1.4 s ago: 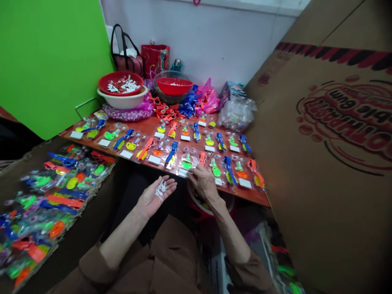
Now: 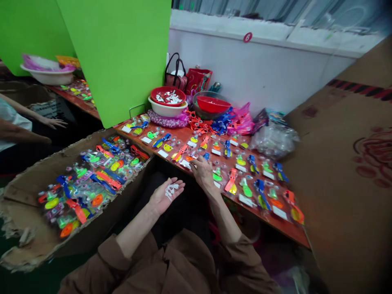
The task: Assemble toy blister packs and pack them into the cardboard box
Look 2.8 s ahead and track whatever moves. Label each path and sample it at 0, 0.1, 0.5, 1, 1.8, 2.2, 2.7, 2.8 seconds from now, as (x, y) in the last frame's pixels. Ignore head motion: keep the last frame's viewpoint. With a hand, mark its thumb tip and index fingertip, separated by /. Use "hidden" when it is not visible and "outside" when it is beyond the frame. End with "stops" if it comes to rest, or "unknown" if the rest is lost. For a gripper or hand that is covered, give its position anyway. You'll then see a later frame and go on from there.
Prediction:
handful of small white plastic pieces: (171, 191) (171, 189) (171, 193) (159, 186) (154, 190) (149, 190) (150, 191) (150, 194)
small white plastic stick: hidden hidden hidden (167, 166) (159, 147) hidden hidden hidden
left hand: (171, 179)/(176, 179) (170, 177)/(176, 177) (170, 181)/(173, 181) (159, 174)/(164, 175) (154, 177)/(158, 178) (149, 177)/(153, 177) (149, 178)/(153, 178) (151, 180)/(155, 181)
right hand: (192, 163)/(190, 165) (190, 165)/(187, 166) (176, 186)/(173, 186) (172, 166)/(170, 168) (161, 145)/(160, 147) (153, 139)/(151, 141) (149, 144)/(147, 145) (144, 156)/(142, 158)

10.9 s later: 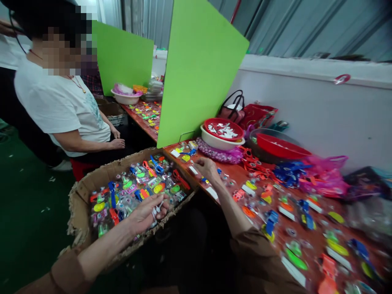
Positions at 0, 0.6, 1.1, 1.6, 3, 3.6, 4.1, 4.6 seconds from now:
handful of small white plastic pieces: (156, 212) (156, 203) (156, 204) (159, 202) (203, 242) (239, 281) (222, 286) (203, 291)
left hand: (167, 195)/(167, 198) (165, 189)/(165, 192) (164, 189)/(164, 192) (168, 190)/(169, 192) (217, 231)/(215, 229) (252, 266)/(252, 265) (230, 271)/(235, 269) (213, 273)/(216, 272)
right hand: (196, 164)/(194, 165) (182, 154)/(178, 154) (180, 154)/(179, 154) (177, 148)/(178, 151) (222, 241)/(209, 230) (254, 287)/(237, 269) (233, 290)/(225, 281) (212, 290)/(207, 286)

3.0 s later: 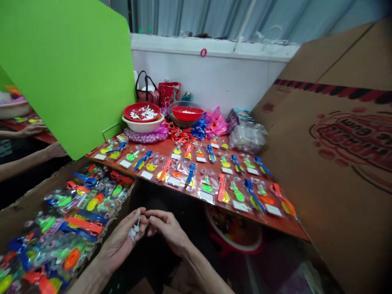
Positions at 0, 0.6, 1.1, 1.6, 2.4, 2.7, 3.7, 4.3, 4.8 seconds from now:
handful of small white plastic pieces: (134, 231) (172, 236) (164, 250) (150, 268) outside outside outside outside outside
left hand: (145, 212)/(145, 210) (179, 217)/(180, 216) (169, 232)/(171, 228) (157, 246)/(159, 243) (172, 273)/(173, 273) outside/(175, 290) outside outside outside
right hand: (147, 219)/(141, 215) (180, 233)/(173, 227) (169, 247)/(168, 242) (157, 260)/(155, 260) (162, 279)/(158, 283) (168, 258)/(164, 260) (162, 255)/(163, 260) unknown

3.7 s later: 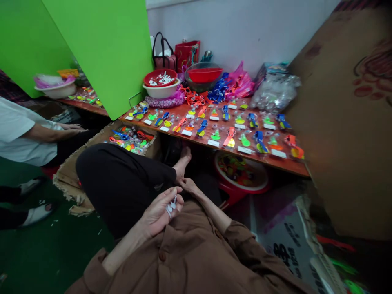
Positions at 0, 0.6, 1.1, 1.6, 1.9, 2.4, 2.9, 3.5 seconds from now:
handful of small white plastic pieces: (171, 207) (176, 210) (175, 211) (172, 206) (170, 202) (169, 196) (170, 196) (175, 195)
left hand: (178, 189)/(181, 190) (183, 192)/(185, 194) (182, 191)/(186, 195) (177, 188)/(181, 190) (176, 185)/(179, 187) (174, 182)/(176, 182) (176, 181)/(178, 182) (181, 181)/(183, 182)

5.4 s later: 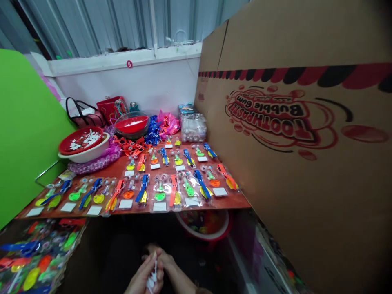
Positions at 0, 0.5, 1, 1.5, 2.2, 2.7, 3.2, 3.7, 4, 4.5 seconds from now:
handful of small white plastic pieces: (152, 280) (165, 251) (177, 225) (169, 219) (156, 248) (125, 291) outside outside outside outside
small white plastic stick: hidden hidden (190, 220) (206, 156) hidden hidden hidden hidden hidden hidden

